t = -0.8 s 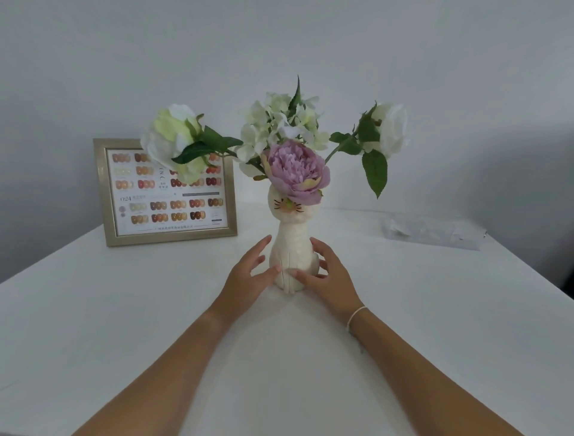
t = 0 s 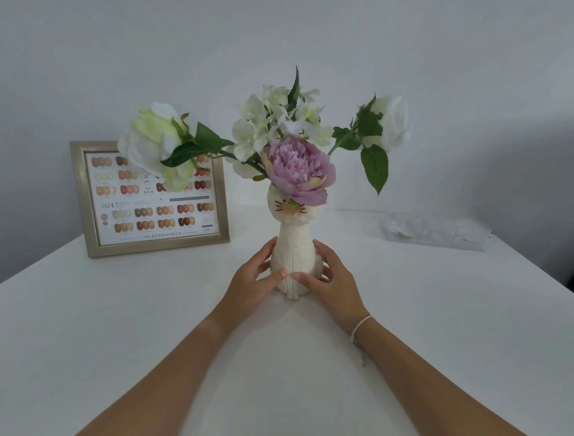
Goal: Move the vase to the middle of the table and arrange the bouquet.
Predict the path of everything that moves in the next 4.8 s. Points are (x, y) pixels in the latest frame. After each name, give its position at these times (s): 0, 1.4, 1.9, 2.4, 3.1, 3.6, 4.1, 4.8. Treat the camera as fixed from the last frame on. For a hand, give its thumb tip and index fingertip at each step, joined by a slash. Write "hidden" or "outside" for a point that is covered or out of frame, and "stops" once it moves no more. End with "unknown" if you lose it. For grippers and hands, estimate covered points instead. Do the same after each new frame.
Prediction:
white cat-shaped vase: (295, 247) (326, 205) stops
bouquet of white and pink flowers: (289, 142) (327, 131) (326, 131) (324, 131) (326, 131) (326, 131) (328, 131) (331, 129)
left hand: (287, 267)/(281, 234) (319, 221)/(316, 200) (319, 221)/(316, 201) (314, 214)/(302, 194) (245, 125)/(242, 116) (257, 111)/(249, 99) (276, 124)/(275, 112) (281, 127)/(279, 114)
right hand: (293, 273)/(310, 240) (322, 224)/(336, 206) (324, 224)/(337, 206) (325, 220)/(342, 201) (398, 118)/(419, 113) (390, 122)/(395, 109) (369, 142)/(363, 131) (374, 133)/(369, 123)

